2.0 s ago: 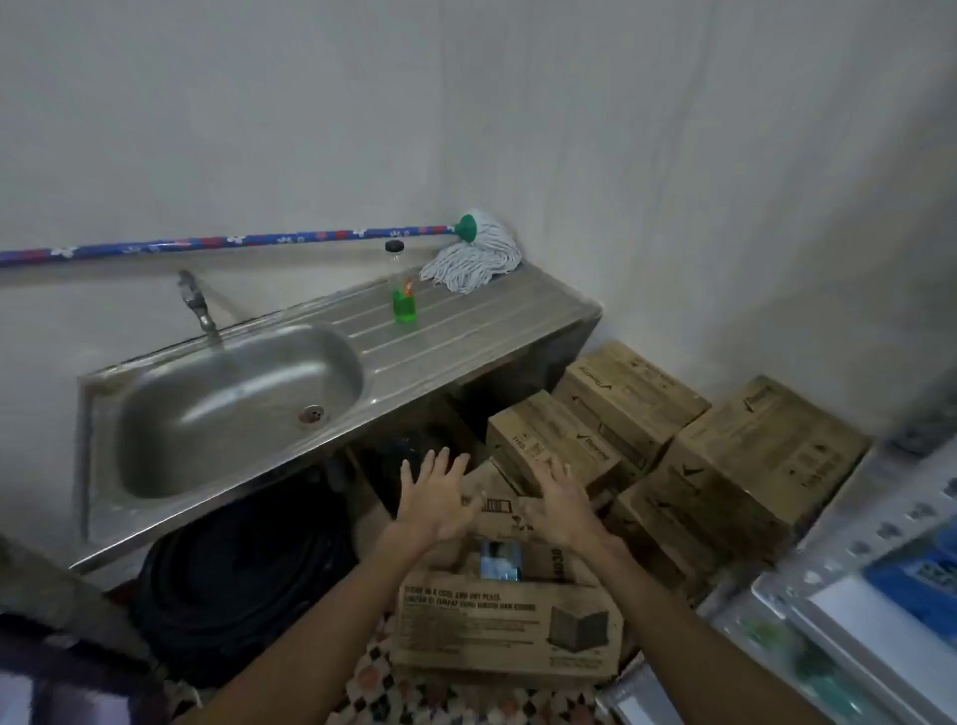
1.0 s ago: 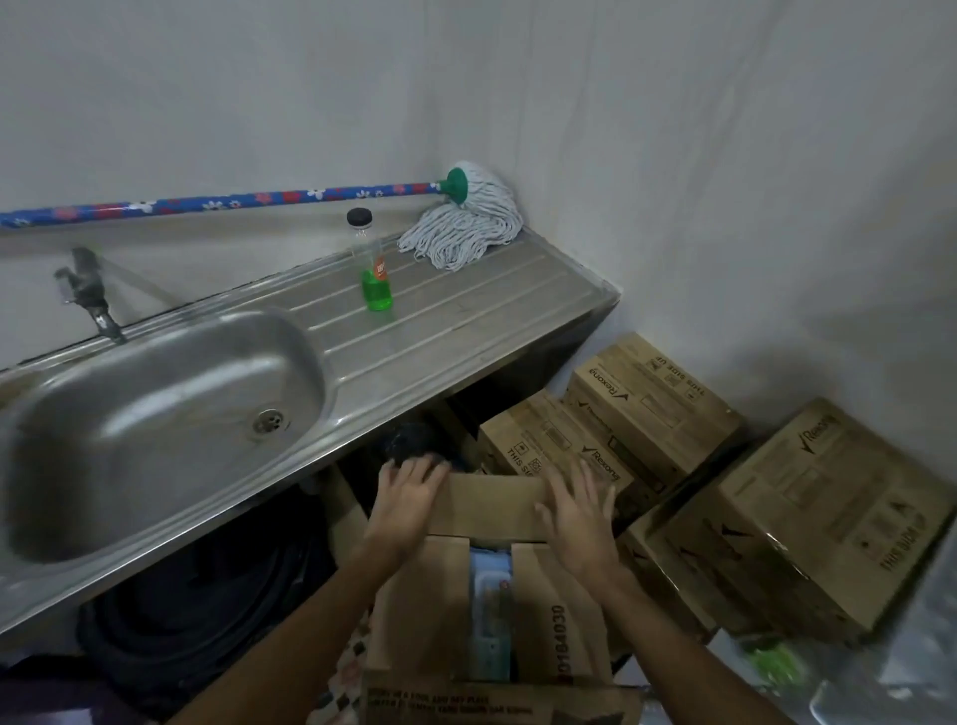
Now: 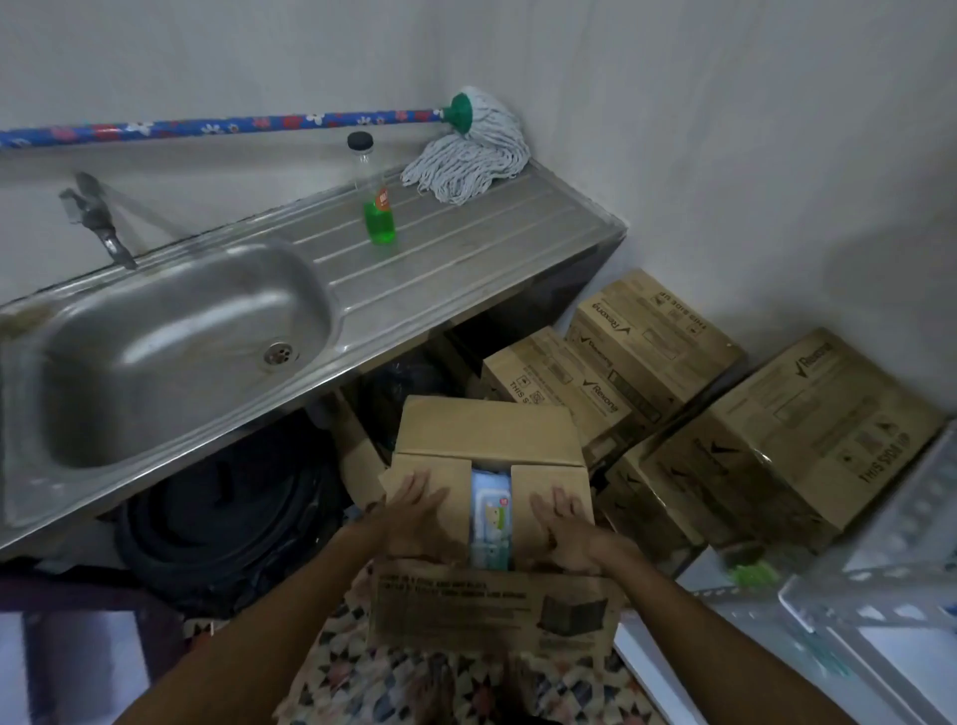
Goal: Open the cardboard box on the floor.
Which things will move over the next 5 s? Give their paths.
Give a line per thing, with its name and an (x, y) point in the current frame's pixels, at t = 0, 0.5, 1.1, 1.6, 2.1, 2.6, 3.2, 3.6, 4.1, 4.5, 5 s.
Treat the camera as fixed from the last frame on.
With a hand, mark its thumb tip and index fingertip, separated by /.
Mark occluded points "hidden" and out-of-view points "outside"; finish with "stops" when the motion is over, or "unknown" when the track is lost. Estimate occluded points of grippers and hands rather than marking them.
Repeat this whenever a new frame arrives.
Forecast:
cardboard box of wet wipes: (490, 523) (488, 561) (488, 561) (488, 562) (490, 561) (491, 561) (501, 562) (498, 559) stops
left hand: (441, 554)/(441, 483) (416, 672)/(437, 550) (453, 629)/(452, 545) (453, 526)/(443, 546) (416, 557)/(384, 516) (431, 583)/(396, 520) (442, 572)/(421, 530) (441, 580)/(420, 541) (442, 580)/(423, 538) (428, 574)/(412, 526) (409, 528)/(403, 501)
right hand: (535, 555)/(537, 495) (541, 682)/(542, 557) (524, 654)/(537, 555) (517, 596)/(533, 556) (529, 573)/(536, 550) (506, 592)/(541, 536) (634, 556)/(684, 504) (631, 553)/(659, 520) (611, 544)/(622, 531) (600, 537)/(579, 550) (586, 529)/(595, 550)

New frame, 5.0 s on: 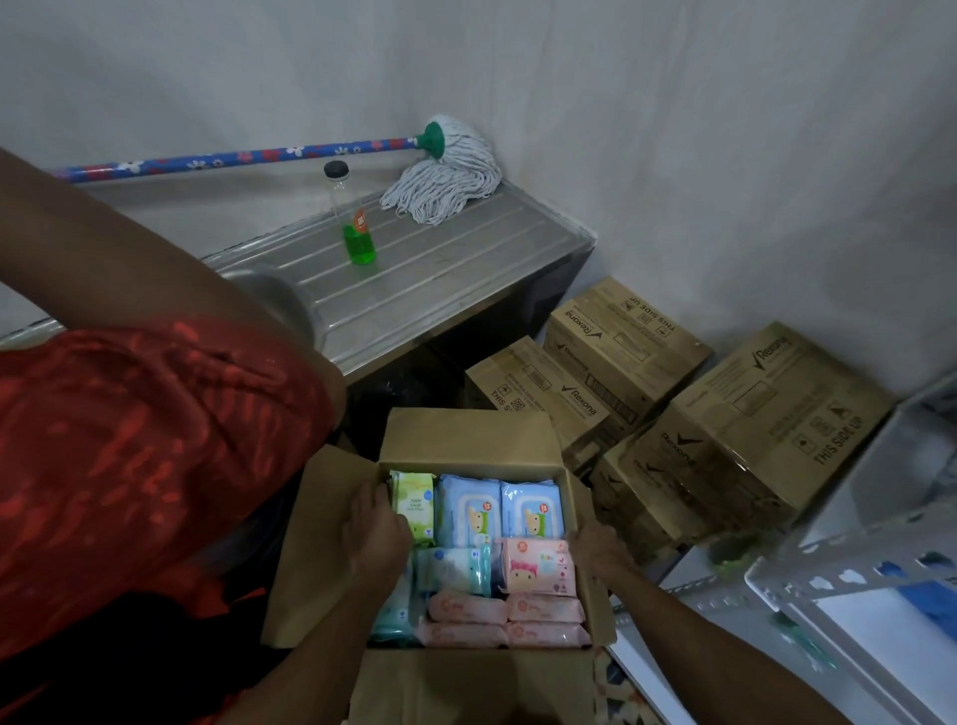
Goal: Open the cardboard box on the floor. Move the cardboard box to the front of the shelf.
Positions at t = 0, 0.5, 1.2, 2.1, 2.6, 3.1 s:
cardboard box of wet wipes: (477, 556) (479, 556) (515, 556) (512, 561) (538, 591) outside
left hand: (393, 531)/(386, 506) (395, 530)/(393, 503) (418, 544)/(411, 512) (409, 543)/(400, 547) (415, 574)/(409, 576) (414, 711)/(413, 685)
right hand: (566, 525)/(576, 546) (571, 536)/(580, 533) (607, 536)/(616, 539) (607, 539)/(614, 546) unknown

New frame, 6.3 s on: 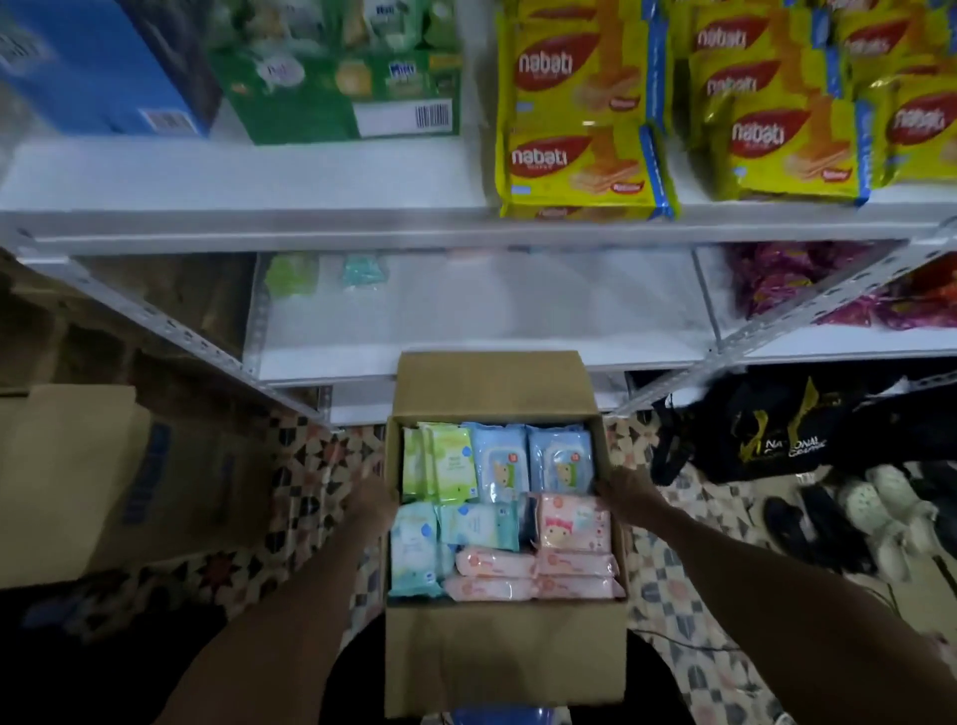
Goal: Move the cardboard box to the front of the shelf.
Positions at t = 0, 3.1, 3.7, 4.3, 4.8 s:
cardboard box of wet wipes: (502, 511) (481, 492) (480, 496) (483, 515) (483, 504)
left hand: (385, 492)/(381, 497) (423, 450)/(416, 429) (416, 453)/(423, 424) (427, 471)/(429, 467) (425, 459)/(424, 449)
right hand: (592, 497)/(597, 487) (530, 461)/(534, 452) (531, 446)/(529, 420) (528, 465)/(526, 463) (526, 459)/(527, 448)

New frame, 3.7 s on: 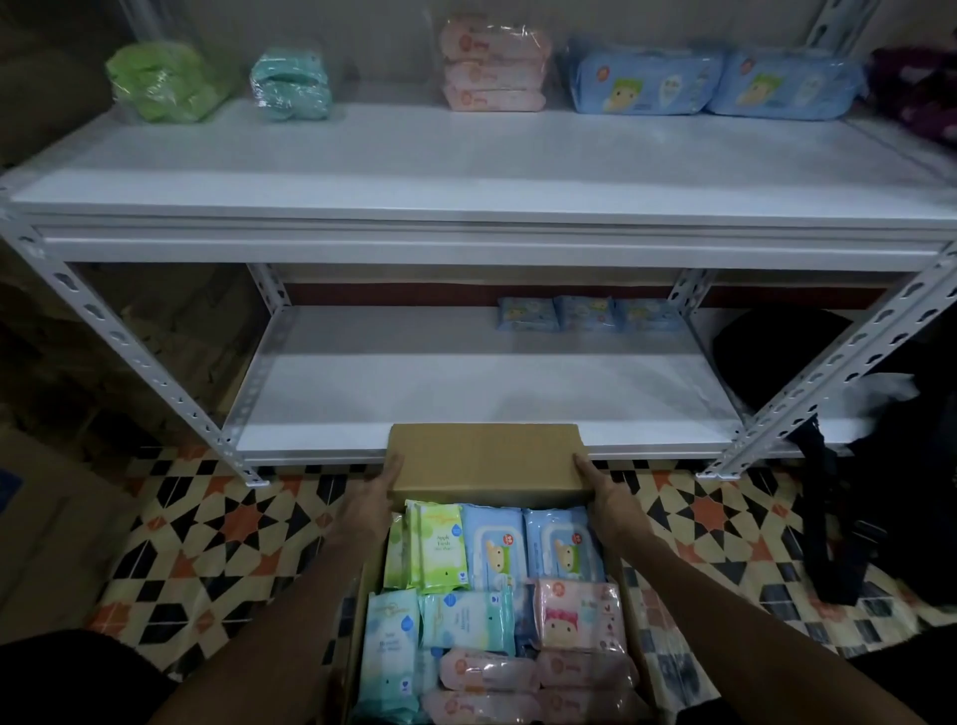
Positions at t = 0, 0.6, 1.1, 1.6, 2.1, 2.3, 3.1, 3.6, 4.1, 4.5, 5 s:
cardboard box of wet wipes: (493, 601) (500, 641) (500, 618) (499, 587) (498, 559) (497, 558) stops
left hand: (376, 502)/(394, 450) (392, 537)/(398, 531) (391, 513)/(391, 494) (398, 471)/(393, 459) (397, 451)/(392, 445) (397, 451)/(392, 443) (399, 456)/(393, 448) (389, 498)/(371, 504) (432, 590)/(400, 498) (404, 678)/(414, 534) (411, 617)/(404, 485)
right hand: (587, 499)/(581, 449) (587, 533)/(582, 530) (582, 523)/(581, 501) (583, 484)/(578, 468) (576, 456)/(577, 442) (575, 459)/(577, 443) (574, 452)/(577, 446) (575, 495)/(585, 465) (558, 540)/(585, 489) (597, 672)/(576, 531) (550, 526)/(563, 504)

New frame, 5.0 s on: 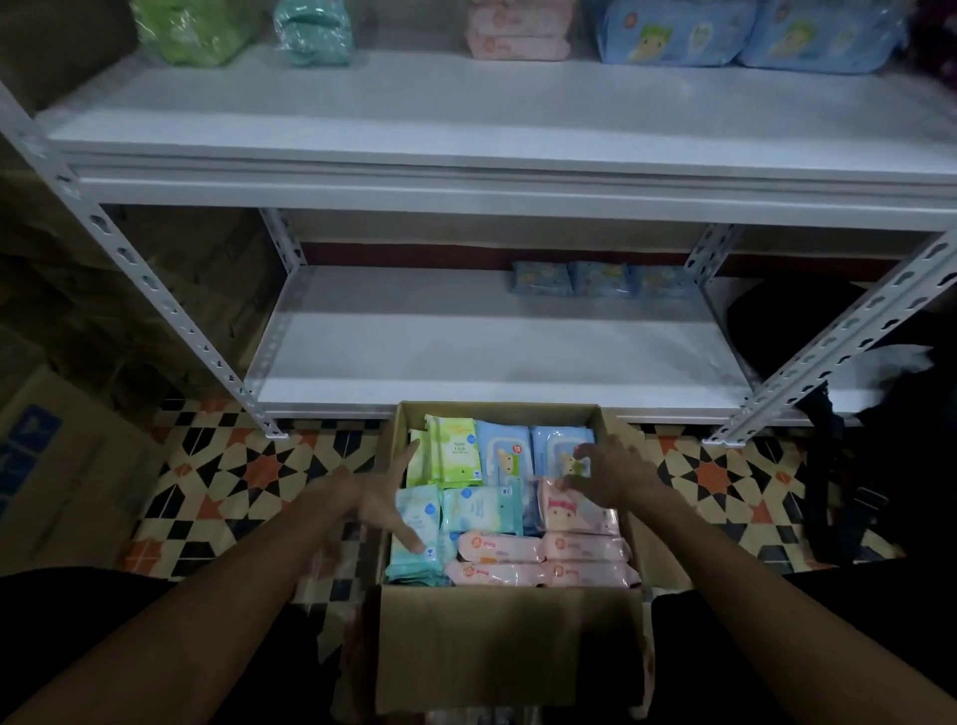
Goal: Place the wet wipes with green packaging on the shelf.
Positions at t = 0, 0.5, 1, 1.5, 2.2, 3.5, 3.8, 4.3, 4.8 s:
green wet wipes pack: (459, 450) (454, 451) (435, 446) (421, 447) (423, 444) (438, 434) (444, 444) (456, 443) (452, 363)
green wet wipes pack: (435, 450) (435, 450) hidden hidden hidden (490, 445) (493, 449) (492, 445) (500, 366)
left hand: (426, 552)/(418, 436) (415, 427)/(408, 413) (404, 443)/(407, 417) (402, 435)/(408, 420) (402, 473)/(421, 434) (442, 461)/(444, 394) (448, 479)/(462, 398) (463, 478)/(476, 414) (455, 412)/(462, 336)
right hand: (558, 477)/(571, 458) (452, 438)/(473, 444) (433, 445)/(438, 450) (432, 402)/(428, 444) (444, 454)/(437, 458) (490, 444)/(505, 422) (497, 475)/(484, 428) (490, 479)/(480, 414) (495, 404)/(490, 334)

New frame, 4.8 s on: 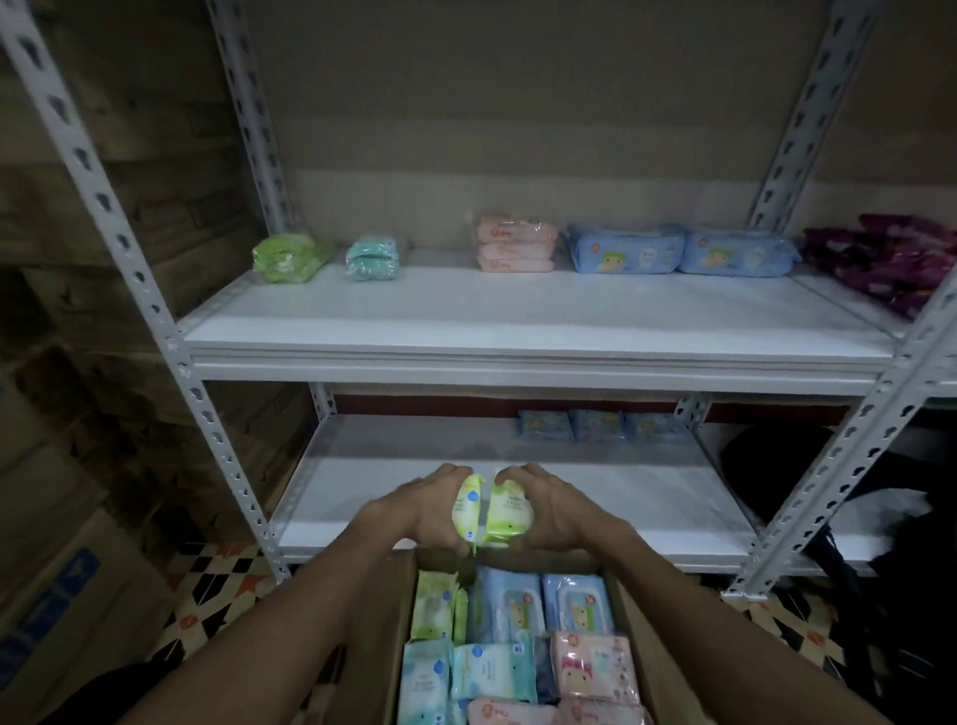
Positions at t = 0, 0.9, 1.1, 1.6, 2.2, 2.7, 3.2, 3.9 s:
green wet wipes pack: (465, 508) (446, 313) (451, 310) (408, 309) (254, 307) (208, 306) (202, 311) (212, 310)
green wet wipes pack: (508, 511) (500, 325) (494, 322) (450, 312) (305, 307) (262, 307) (253, 312) (261, 311)
left hand: (467, 556)/(474, 482) (453, 351)/(454, 290) (455, 339)/(465, 275) (411, 334)/(420, 296) (253, 330)/(281, 291) (192, 321)/(227, 292) (185, 305)/(212, 298) (240, 273)/(255, 271)
right hand: (504, 548)/(499, 481) (501, 353)/(488, 291) (494, 341)/(486, 292) (452, 331)/(445, 302) (301, 325)/(306, 298) (257, 327)/(267, 295) (238, 329)/(264, 298) (350, 290)/(351, 280)

